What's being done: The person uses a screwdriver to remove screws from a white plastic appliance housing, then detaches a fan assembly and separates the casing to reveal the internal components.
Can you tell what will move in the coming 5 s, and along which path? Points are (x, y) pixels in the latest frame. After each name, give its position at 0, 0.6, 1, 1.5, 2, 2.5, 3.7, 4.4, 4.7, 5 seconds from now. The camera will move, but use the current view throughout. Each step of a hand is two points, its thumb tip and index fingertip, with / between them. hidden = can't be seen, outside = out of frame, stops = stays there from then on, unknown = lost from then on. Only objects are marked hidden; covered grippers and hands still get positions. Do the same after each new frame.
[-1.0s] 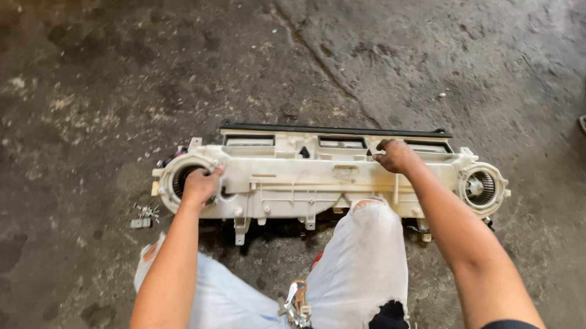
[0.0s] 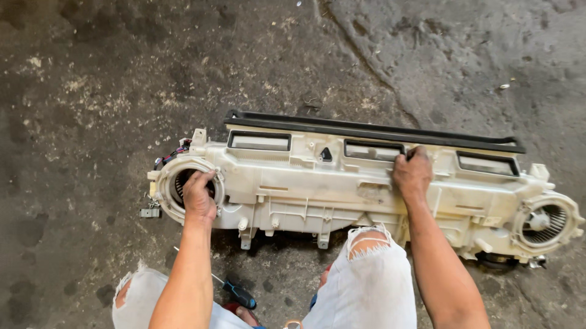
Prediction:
white plastic housing cover: (357, 195) (354, 192) (340, 197) (343, 182) (342, 170) (328, 174) (353, 169) (348, 182) (353, 176) (348, 182)
left hand: (211, 172)/(212, 170) (213, 172)/(215, 175) (224, 186)/(206, 175) (218, 169)/(195, 166) (219, 146)/(198, 143) (223, 147)/(200, 143) (233, 143)/(205, 138) (224, 163)/(206, 165) (228, 158)/(207, 147) (229, 176)/(211, 170)
right hand: (401, 153)/(411, 153) (415, 153)/(419, 152) (523, 239)/(536, 237) (522, 241)/(522, 217) (517, 247)/(530, 227) (465, 251)/(481, 264) (484, 252)/(485, 254) (454, 250)/(460, 256) (467, 247)/(476, 256) (455, 207)/(464, 212)

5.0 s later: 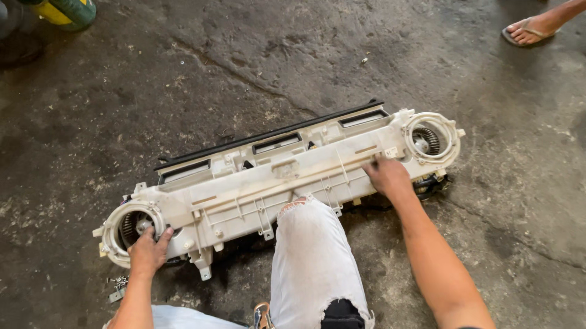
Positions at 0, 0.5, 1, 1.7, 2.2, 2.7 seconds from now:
white plastic housing cover: (282, 186) (285, 185) (277, 185) (281, 185) (268, 168) (268, 152)
left hand: (173, 227)/(158, 230) (174, 226)/(157, 226) (166, 221)/(151, 227) (168, 212)/(155, 220) (157, 191)/(144, 208) (151, 169)/(126, 185)
right hand: (363, 166)/(374, 166) (306, 142)/(313, 138) (309, 138)/(311, 133) (381, 195)/(391, 186) (370, 156)/(370, 159) (372, 138)/(367, 138)

